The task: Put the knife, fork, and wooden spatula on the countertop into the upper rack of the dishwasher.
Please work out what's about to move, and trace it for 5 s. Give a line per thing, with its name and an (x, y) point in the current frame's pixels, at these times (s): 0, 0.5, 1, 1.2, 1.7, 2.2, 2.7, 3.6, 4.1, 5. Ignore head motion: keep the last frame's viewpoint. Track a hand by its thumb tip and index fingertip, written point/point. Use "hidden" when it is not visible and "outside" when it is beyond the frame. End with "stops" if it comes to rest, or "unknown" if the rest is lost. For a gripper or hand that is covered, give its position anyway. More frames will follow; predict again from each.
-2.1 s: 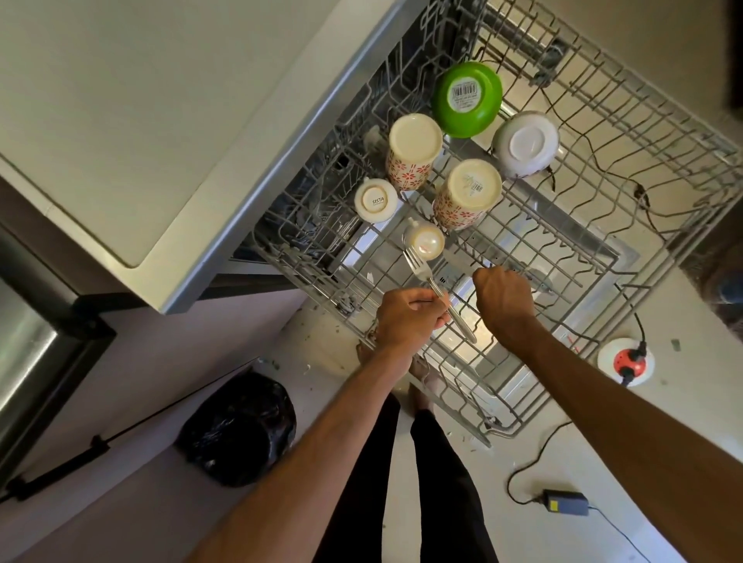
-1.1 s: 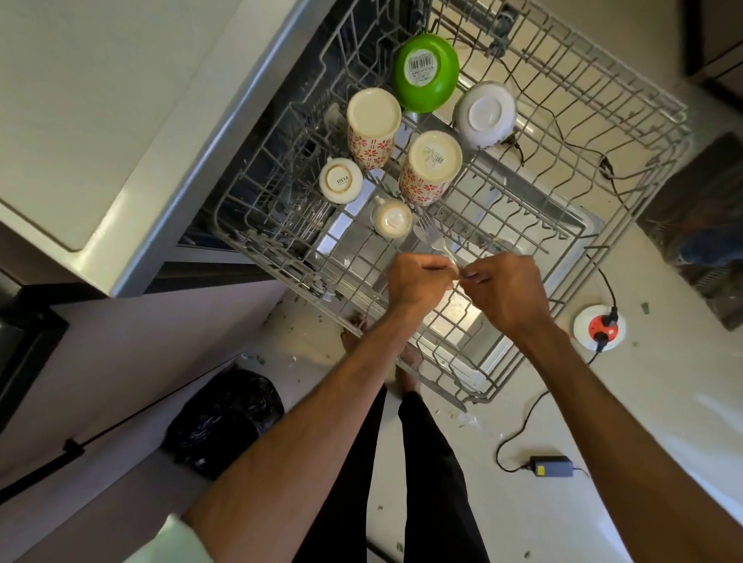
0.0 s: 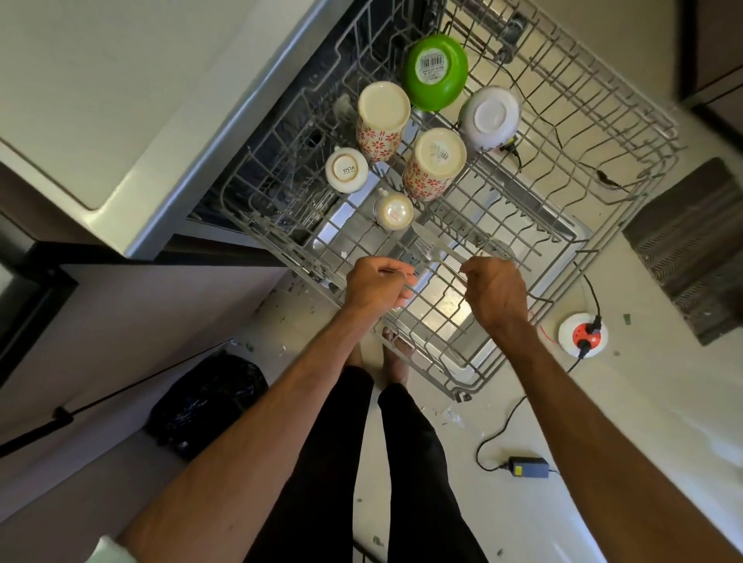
left hand: (403, 281)/(410, 272) (311, 326)/(331, 320) outside outside outside outside outside outside outside outside
right hand: (480, 280)/(466, 273) (389, 305)/(367, 298) outside unknown

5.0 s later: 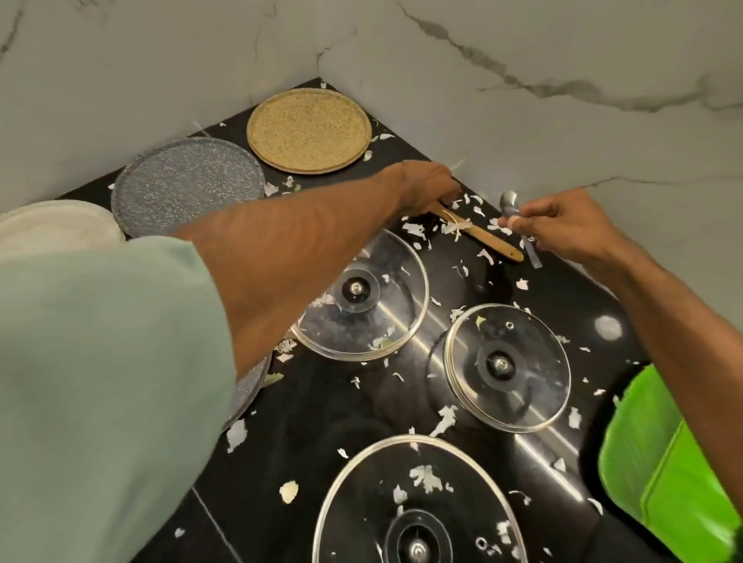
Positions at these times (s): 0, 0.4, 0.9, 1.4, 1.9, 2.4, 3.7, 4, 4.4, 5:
small metal spoon: (519, 226) (521, 220) (520, 191) (582, 429) hidden hidden outside outside outside outside
wooden spatula: (463, 225) (453, 200) (452, 181) (501, 329) outside hidden outside outside outside outside
left hand: (435, 204)/(446, 198) (425, 185)/(421, 184) (422, 168)/(418, 169) (472, 310)/(500, 284) outside unknown
right hand: (504, 221)/(499, 220) (504, 213)/(499, 216) (515, 186)/(503, 184) (557, 412)/(525, 418) outside unknown

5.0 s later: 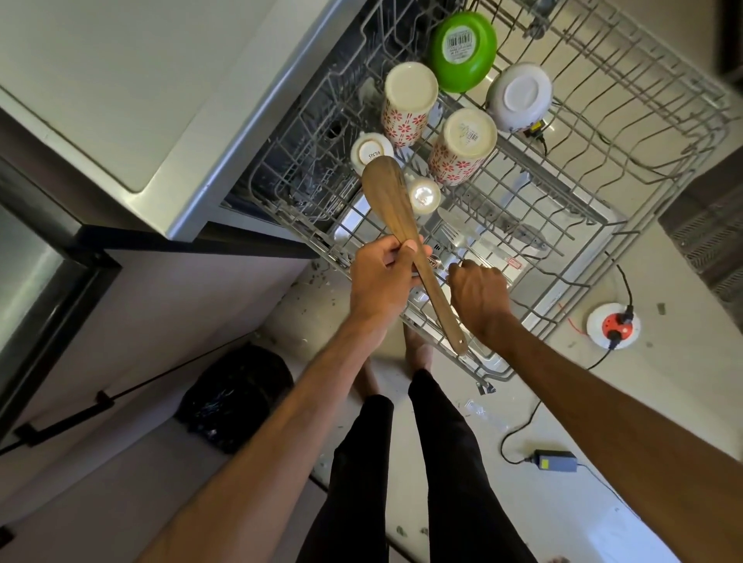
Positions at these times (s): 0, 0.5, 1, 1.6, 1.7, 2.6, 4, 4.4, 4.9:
wooden spatula: (413, 251) (408, 252) (405, 254) (411, 256) (413, 256) (422, 282) (414, 282) stops
left hand: (411, 244)/(423, 245) (404, 246)/(414, 244) (400, 249)/(411, 247) (407, 254)/(414, 252) (412, 258)/(412, 255) (357, 257)/(354, 238) (391, 297)/(399, 287) (449, 349)/(464, 347) (558, 325)/(573, 325)
right hand: (458, 283)/(459, 278) (455, 284)/(457, 269) (459, 292)/(457, 266) (472, 274)/(464, 264) (452, 262)/(443, 262) (435, 300)/(438, 294) (472, 322)/(467, 316) (523, 353)/(517, 343) (629, 292)/(619, 279)

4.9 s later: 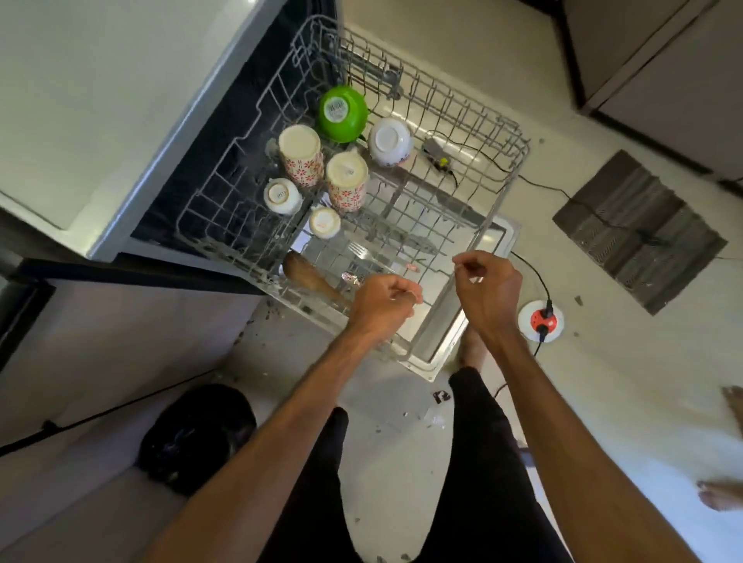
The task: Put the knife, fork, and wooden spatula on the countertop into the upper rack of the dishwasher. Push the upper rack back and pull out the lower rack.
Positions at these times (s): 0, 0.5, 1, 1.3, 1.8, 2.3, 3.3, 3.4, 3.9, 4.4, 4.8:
upper dishwasher rack: (358, 195) (358, 195) (368, 190) (356, 185) (317, 163) (254, 128) stops
lower dishwasher rack: hidden hidden hidden hidden hidden hidden (283, 160) (283, 160) (287, 167) (302, 188) (340, 213)
left hand: (410, 297)/(420, 295) (501, 258)/(515, 267) (446, 294)/(455, 286) (435, 289)/(439, 283) (389, 261)/(395, 255) (308, 211)/(315, 203) (278, 201)/(276, 185) (286, 211)/(286, 202) (304, 205)/(281, 177) (343, 231)/(338, 215) (400, 270)/(399, 253)
right hand: (462, 266)/(454, 258) (507, 219)/(511, 246) (479, 239)/(473, 244) (466, 237)/(459, 238) (423, 217)/(417, 215) (337, 180)/(328, 169) (313, 173)/(293, 156) (322, 184)/(296, 163) (331, 191)/(308, 161) (352, 220)/(334, 200) (409, 248)/(407, 249)

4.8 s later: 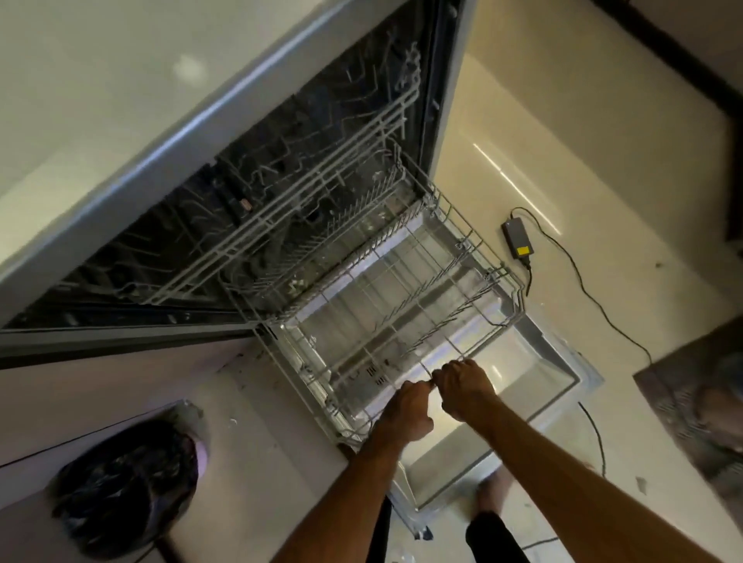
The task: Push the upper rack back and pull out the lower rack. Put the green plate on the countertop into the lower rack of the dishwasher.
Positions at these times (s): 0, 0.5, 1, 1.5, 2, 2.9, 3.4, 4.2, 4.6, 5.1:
lower dishwasher rack: (371, 296) (413, 335) (421, 338) stops
left hand: (419, 413)/(427, 382) (481, 496)/(479, 429) (390, 510)/(402, 461) unknown
right hand: (443, 385)/(440, 378) (500, 460)/(480, 417) (466, 490)/(439, 451) unknown

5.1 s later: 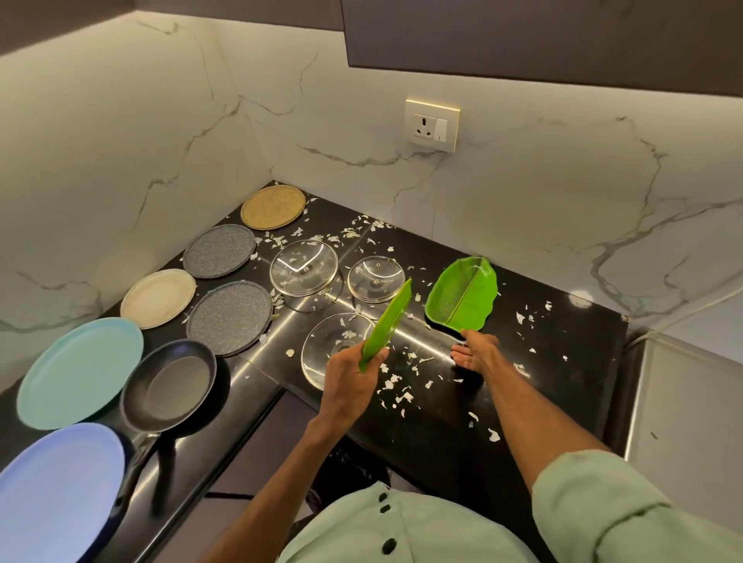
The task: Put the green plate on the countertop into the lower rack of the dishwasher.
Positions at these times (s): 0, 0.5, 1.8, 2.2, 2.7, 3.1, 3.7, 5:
green leaf-shaped plate: (385, 324) (371, 325) outside outside outside outside outside outside
green leaf-shaped plate: (462, 295) (462, 297) outside outside outside outside outside outside
left hand: (385, 347)/(377, 366) (373, 346)/(362, 367) outside outside outside outside outside outside
right hand: (458, 334)/(460, 341) (460, 324)/(465, 323) outside outside outside outside outside outside

